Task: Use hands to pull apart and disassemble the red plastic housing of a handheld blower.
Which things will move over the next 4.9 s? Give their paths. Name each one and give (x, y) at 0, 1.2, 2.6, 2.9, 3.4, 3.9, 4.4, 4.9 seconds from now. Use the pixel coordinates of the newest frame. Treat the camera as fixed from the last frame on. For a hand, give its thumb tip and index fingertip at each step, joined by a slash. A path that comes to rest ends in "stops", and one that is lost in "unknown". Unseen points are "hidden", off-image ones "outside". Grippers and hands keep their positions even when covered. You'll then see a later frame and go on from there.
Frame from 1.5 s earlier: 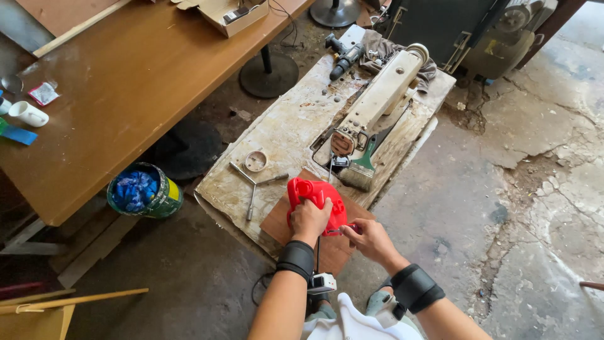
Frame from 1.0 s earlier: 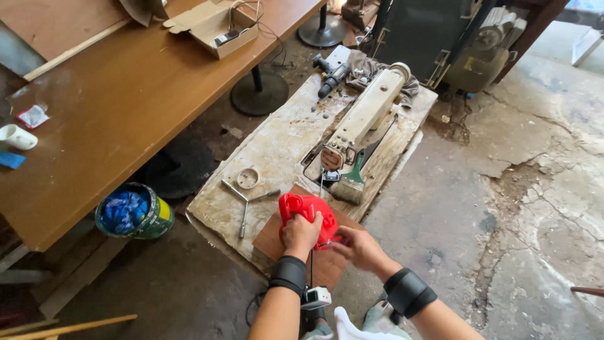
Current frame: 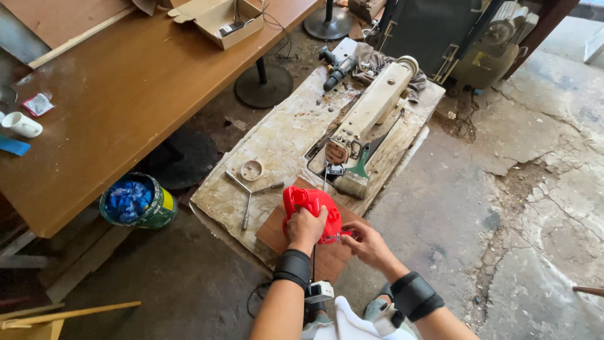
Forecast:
right hand: (342, 237)/(340, 231) (341, 224)/(347, 242) (339, 236)/(341, 234) (344, 233)/(346, 234) stops

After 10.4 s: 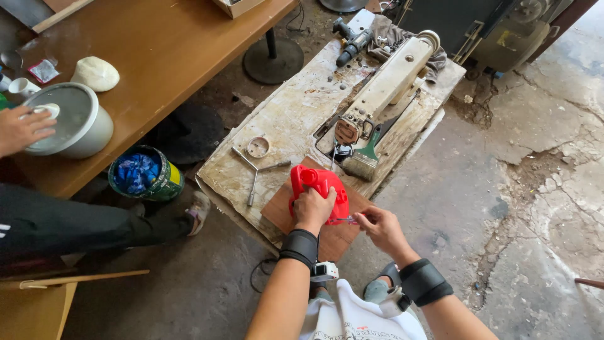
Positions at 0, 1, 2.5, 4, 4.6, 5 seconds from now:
red plastic housing cover: (341, 196) (341, 196) (341, 196) (338, 191) (333, 195) (328, 178)
small red-handled screwdriver: (352, 219) (352, 214) (363, 222) (333, 218) (331, 160) (274, 145)
right hand: (356, 214)/(356, 216) (353, 218)/(353, 211) (361, 211)/(359, 214) (330, 221)/(330, 218) (331, 168)/(332, 166) (256, 144)/(260, 142)

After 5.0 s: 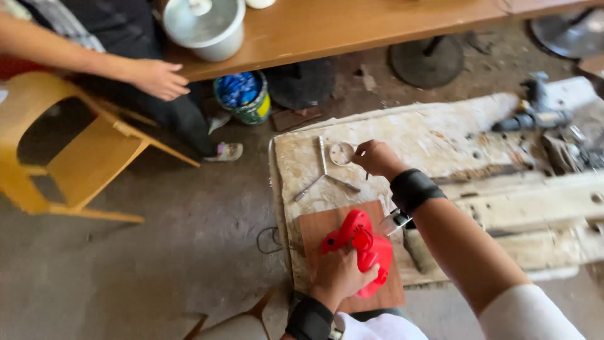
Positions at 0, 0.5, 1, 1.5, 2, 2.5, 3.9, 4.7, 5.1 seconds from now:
red handheld blower body: (361, 247) (359, 246) (360, 256) (358, 259) (355, 259) (364, 288) (360, 292) (348, 283) (347, 282)
red plastic housing cover: (384, 257) (383, 255) (387, 273) (382, 290) (374, 297) (377, 327) (401, 326) (515, 300) (495, 259)
small red-handled screwdriver: (368, 172) (360, 168) (375, 210) (375, 223) (404, 279) (401, 331) (414, 308) (511, 329) (485, 284)
left hand: (378, 265)/(359, 252) (378, 274)/(363, 253) (375, 279)/(361, 258) (375, 281)/(358, 262) (373, 281)/(350, 264) (370, 288)/(364, 252) (367, 302)/(364, 273) (346, 277)/(342, 262) (345, 275)/(341, 261)
right hand: (353, 159)/(358, 158) (350, 153)/(359, 165) (364, 190)/(363, 190) (353, 201)/(339, 156) (400, 271)/(399, 260) (387, 324)/(392, 314) (394, 313)/(406, 290) (511, 319)/(535, 324) (482, 271)/(508, 270)

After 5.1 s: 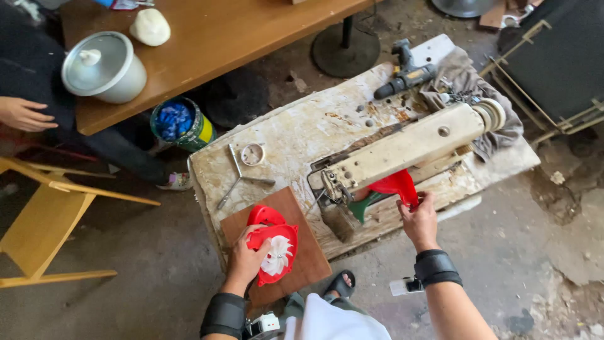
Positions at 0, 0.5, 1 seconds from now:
red handheld blower body: (272, 246) (273, 242) (278, 235)
small red-handled screwdriver: (405, 212) (415, 220) (422, 263)
left hand: (267, 239)/(262, 229) (273, 237)/(263, 224) (260, 212)/(268, 208)
right hand: (399, 201)/(420, 193) (405, 220)/(424, 203) (417, 262)/(423, 254)

